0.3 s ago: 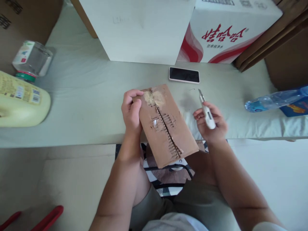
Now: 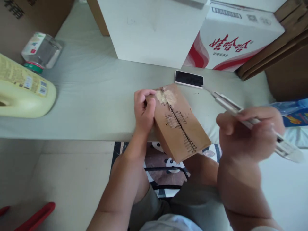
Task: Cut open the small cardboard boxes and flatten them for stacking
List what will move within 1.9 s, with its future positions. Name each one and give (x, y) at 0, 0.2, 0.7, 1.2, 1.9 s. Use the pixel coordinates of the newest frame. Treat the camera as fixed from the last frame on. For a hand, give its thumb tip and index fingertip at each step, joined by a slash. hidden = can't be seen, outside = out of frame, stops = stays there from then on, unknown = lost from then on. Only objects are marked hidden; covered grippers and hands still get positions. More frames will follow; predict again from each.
white utility knife: (253, 123) (200, 120) (187, 118) (191, 121) (192, 122)
right hand: (245, 118)/(233, 116) (197, 119)/(191, 111) (176, 119)/(174, 109) (180, 121)/(175, 112) (180, 121)/(176, 115)

